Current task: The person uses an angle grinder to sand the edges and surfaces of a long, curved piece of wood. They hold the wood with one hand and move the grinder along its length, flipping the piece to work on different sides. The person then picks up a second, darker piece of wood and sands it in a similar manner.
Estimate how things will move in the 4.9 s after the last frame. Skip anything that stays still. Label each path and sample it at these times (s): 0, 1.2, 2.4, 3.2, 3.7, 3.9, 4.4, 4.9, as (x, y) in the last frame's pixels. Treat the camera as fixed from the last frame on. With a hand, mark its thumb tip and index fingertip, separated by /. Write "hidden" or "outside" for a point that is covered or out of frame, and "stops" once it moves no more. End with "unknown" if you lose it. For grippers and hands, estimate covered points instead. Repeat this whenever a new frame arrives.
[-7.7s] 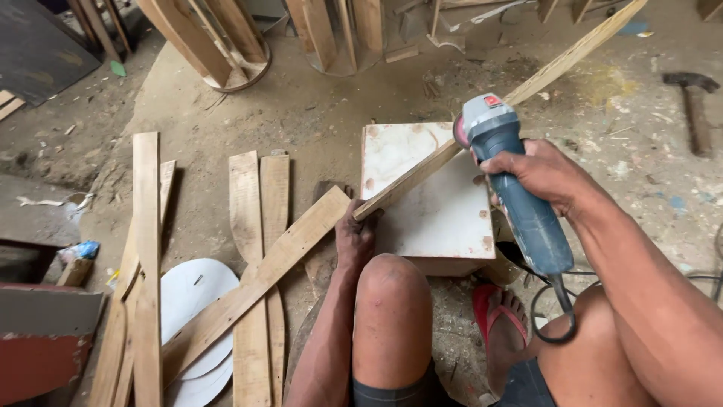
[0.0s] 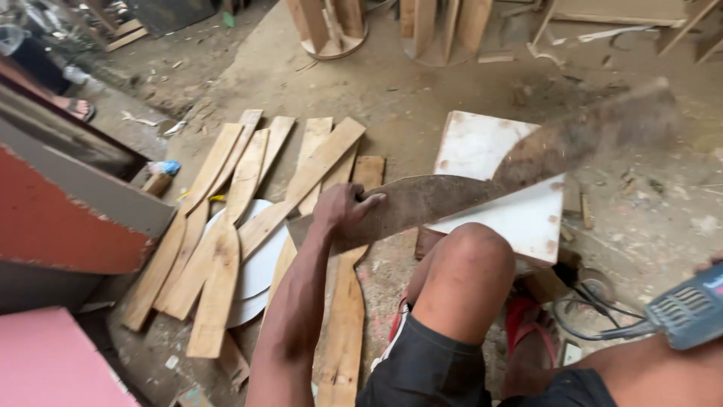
blue angle grinder: (691, 308) (587, 229) (696, 212) (684, 209) (603, 224) (613, 220) (706, 203) outside
dark weathered curved wooden plank: (480, 190) (514, 190) (509, 196) stops
left hand: (381, 199)/(358, 203) (509, 209)/(495, 176) (515, 208)/(489, 178) (514, 209)/(496, 178) (513, 208)/(487, 184) (511, 210)/(486, 186) (513, 210)/(488, 189) (515, 209)/(485, 182)
right hand: outside/(715, 254) (557, 222)/(578, 215) (672, 195)/(679, 206) (660, 190)/(672, 204) (560, 213)/(586, 211) (566, 209)/(597, 208) (675, 186)/(691, 193) outside

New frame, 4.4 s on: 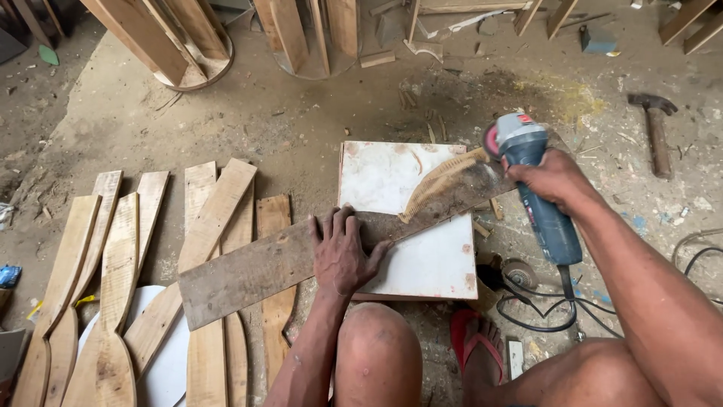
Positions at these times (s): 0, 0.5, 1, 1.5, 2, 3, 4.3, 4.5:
blue angle grinder: (538, 187) (593, 161) (589, 167) (520, 216) (532, 226) (520, 255) (606, 216) (632, 213)
left hand: (389, 244)/(360, 229) (391, 244)/(354, 222) (391, 240)/(353, 219) (389, 243)/(360, 227) (389, 246)/(359, 231) (389, 244)/(358, 230) (377, 229)/(357, 211) (376, 230)/(356, 212)
right hand: (512, 178)/(525, 179) (572, 144)/(587, 154) (568, 154)/(575, 160) (481, 210)/(500, 205) (496, 223)/(513, 214) (475, 244)/(508, 237) (582, 200)/(594, 204) (615, 193)/(625, 200)

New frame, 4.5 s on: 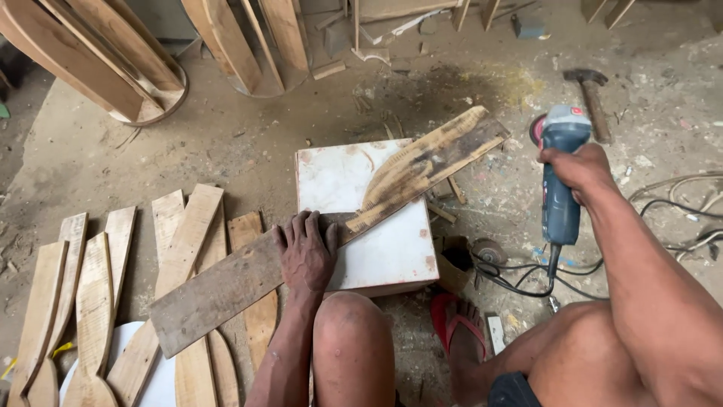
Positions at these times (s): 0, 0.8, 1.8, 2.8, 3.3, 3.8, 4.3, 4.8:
blue angle grinder: (563, 173) (528, 169) (528, 182) (429, 244) (491, 188) (494, 177) (449, 199) (517, 157)
left hand: (335, 227)/(314, 213) (335, 227)/(316, 212) (333, 229)/(317, 213) (324, 233)/(318, 222) (324, 237)/(318, 227) (324, 236)/(318, 226) (323, 235)/(318, 223) (329, 233)/(324, 213)
right hand: (545, 158)/(555, 163) (508, 156)/(522, 161) (499, 174)/(523, 170) (391, 249)/(415, 229) (461, 180)/(479, 180) (466, 169)/(482, 174) (412, 203)/(433, 191) (501, 144)/(510, 148)

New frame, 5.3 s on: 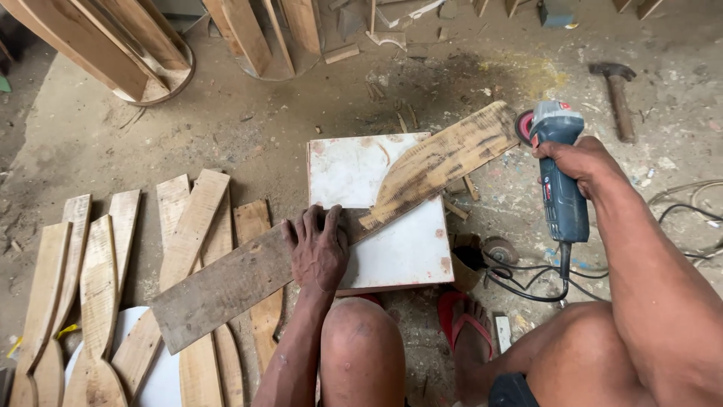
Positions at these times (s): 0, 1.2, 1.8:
blue angle grinder: (560, 170) (542, 178) (459, 229)
left hand: (341, 226)/(336, 206) (338, 230)/(338, 211) (336, 235)/(328, 220)
right hand: (540, 153)/(547, 160) (518, 169)/(534, 171) (421, 233)/(447, 217)

